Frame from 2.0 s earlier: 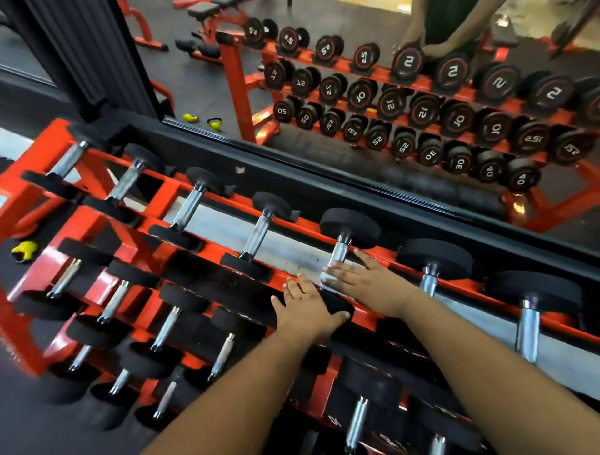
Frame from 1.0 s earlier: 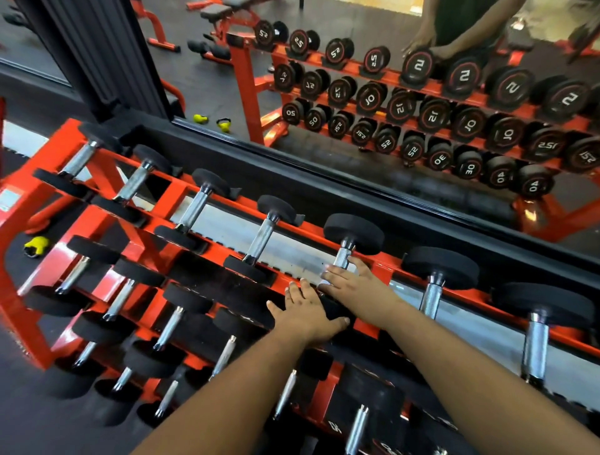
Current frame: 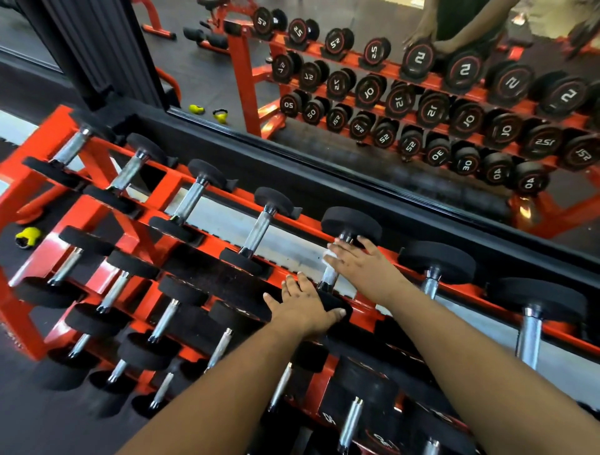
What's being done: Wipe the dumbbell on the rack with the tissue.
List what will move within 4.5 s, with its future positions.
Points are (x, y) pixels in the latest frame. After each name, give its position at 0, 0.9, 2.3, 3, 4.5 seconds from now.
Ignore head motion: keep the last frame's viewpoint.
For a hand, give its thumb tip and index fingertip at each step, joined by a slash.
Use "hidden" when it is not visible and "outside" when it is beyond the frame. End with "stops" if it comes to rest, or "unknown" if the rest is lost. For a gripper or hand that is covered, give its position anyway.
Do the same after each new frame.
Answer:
white tissue: (331, 253) (345, 264) (341, 265) (339, 287) (325, 271)
right hand: (353, 272)/(327, 255) (342, 254)/(337, 250) (330, 247)/(328, 254) (330, 274)/(327, 279) (344, 292)/(319, 269)

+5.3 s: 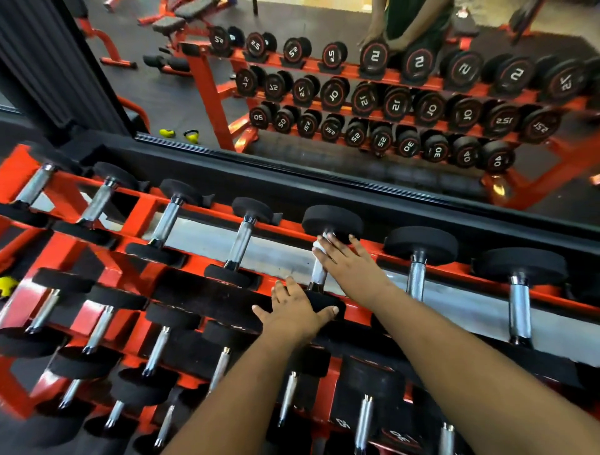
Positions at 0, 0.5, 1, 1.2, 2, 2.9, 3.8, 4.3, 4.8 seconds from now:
white tissue: (319, 247) (343, 283) (418, 302) (414, 299) (412, 271) (418, 274) (425, 279) (430, 283) (429, 301)
left hand: (337, 304)/(285, 274) (338, 304)/(285, 272) (444, 339)/(379, 300) (453, 339)/(383, 304) (450, 335)/(381, 299) (446, 339)/(380, 299) (449, 334)/(380, 298) stops
right hand: (346, 268)/(318, 245) (360, 289)/(340, 280) (435, 310)/(410, 294) (435, 313)/(408, 301) (434, 296)/(411, 268) (441, 305)/(418, 268) (413, 267)/(409, 271) (416, 269)/(407, 277) (419, 288)/(411, 298)

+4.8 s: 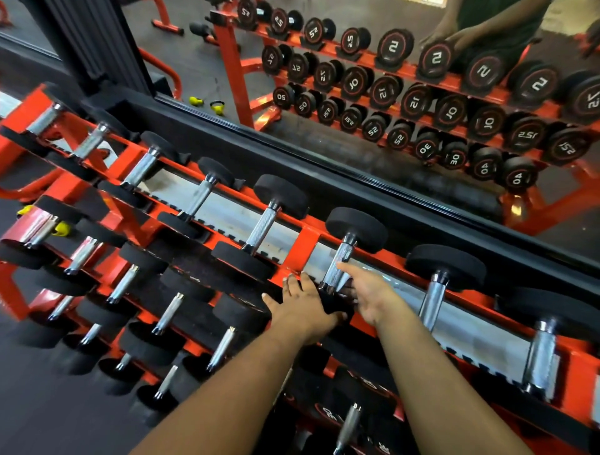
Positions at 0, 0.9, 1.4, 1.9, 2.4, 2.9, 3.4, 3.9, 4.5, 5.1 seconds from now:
white tissue: (343, 279) (361, 259) (323, 275) (325, 272) (327, 270) (339, 264) (344, 249) (327, 276) (341, 284) (351, 262)
right hand: (335, 265)/(329, 274) (365, 260)/(358, 255) (339, 291)/(316, 281) (339, 275)/(329, 260) (342, 287)/(322, 270) (367, 285)/(337, 261) (358, 279)/(339, 245) (340, 296)/(318, 281) (337, 275)/(332, 277) (341, 241)/(337, 249)

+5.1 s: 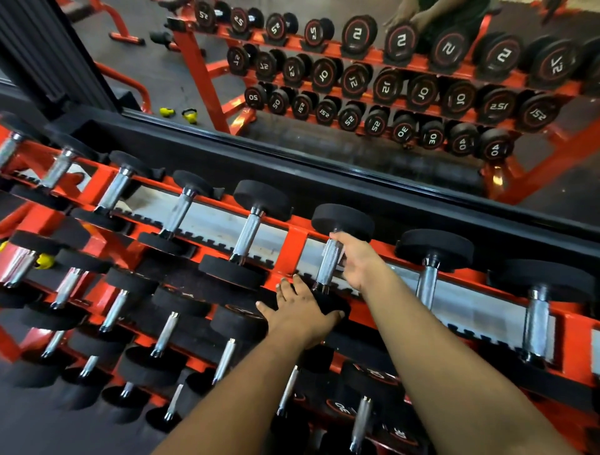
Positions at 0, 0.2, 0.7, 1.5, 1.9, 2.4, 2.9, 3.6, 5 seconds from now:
white tissue: (341, 257) (340, 262) (336, 275) (321, 258) (377, 274) (455, 296) (431, 311) (439, 290) (445, 313)
left hand: (342, 307)/(292, 271) (342, 308)/(292, 270) (342, 308)/(292, 271) (344, 307)/(293, 270) (342, 310)/(295, 269) (449, 356)/(386, 306) (457, 345)/(388, 300) stops
right hand: (328, 238)/(326, 246) (323, 238)/(323, 246) (322, 261)/(319, 270) (334, 267)/(313, 257) (358, 296)/(332, 284) (456, 297)/(446, 289) (425, 300)/(415, 302) (427, 276)/(418, 280) (441, 313)/(446, 320)

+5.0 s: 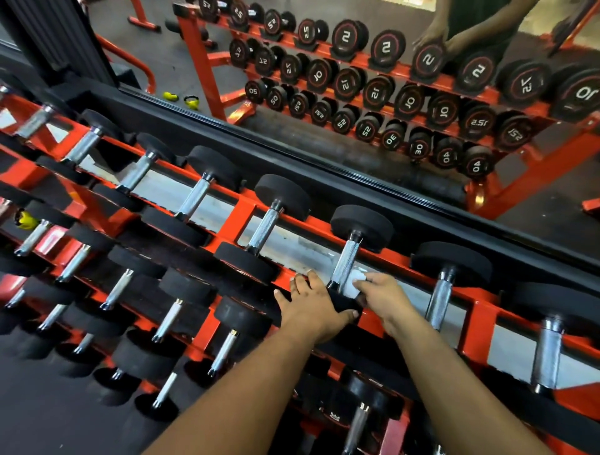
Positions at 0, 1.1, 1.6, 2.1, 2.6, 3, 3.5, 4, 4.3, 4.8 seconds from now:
white tissue: (355, 282) (333, 268) (345, 253) (350, 245) (340, 261) (346, 256) (341, 256) (366, 272) (358, 262) (356, 257)
right hand: (353, 283)/(353, 287) (353, 292)/(329, 278) (374, 280)/(343, 253) (370, 278)/(347, 243) (364, 281)/(338, 258) (373, 281)/(343, 253) (348, 275)/(332, 260) (373, 279)/(361, 265) (355, 254)/(354, 248) (349, 238)/(346, 244)

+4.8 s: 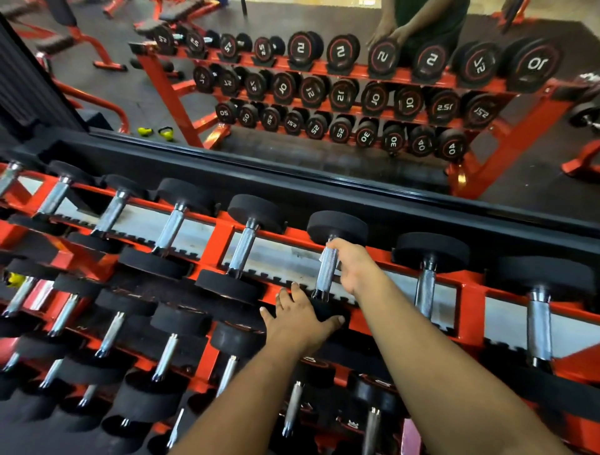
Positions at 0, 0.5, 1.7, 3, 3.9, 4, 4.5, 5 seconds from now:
white tissue: (337, 262) (342, 261) (326, 244) (323, 251) (348, 292) (363, 293) (424, 314) (428, 287)
left hand: (342, 313)/(290, 278) (341, 313)/(291, 278) (343, 313)/(291, 279) (342, 313)/(290, 279) (343, 315)/(292, 278) (344, 316)/(294, 281) (459, 359)/(391, 311) (462, 355)/(390, 308)
right hand: (325, 244)/(326, 250) (330, 246)/(326, 253) (339, 256)/(327, 238) (330, 273)/(315, 259) (367, 300)/(341, 284) (384, 304)/(356, 285) (450, 329)/(420, 320) (462, 311)/(426, 288)

